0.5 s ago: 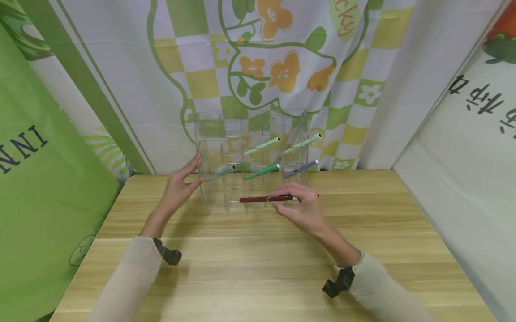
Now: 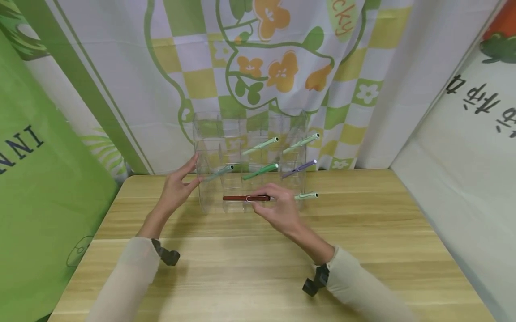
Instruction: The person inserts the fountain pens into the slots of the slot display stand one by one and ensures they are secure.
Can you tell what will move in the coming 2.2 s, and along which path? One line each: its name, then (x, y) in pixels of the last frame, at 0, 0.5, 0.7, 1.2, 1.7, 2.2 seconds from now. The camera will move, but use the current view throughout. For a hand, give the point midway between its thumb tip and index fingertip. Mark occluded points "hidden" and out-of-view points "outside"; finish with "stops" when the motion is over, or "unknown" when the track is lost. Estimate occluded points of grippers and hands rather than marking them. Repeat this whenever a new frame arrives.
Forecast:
reddish-brown fountain pen: (246, 198) (231, 198) (228, 198) (223, 199) stops
right hand: (254, 198) (238, 198) (233, 198) (228, 198) stops

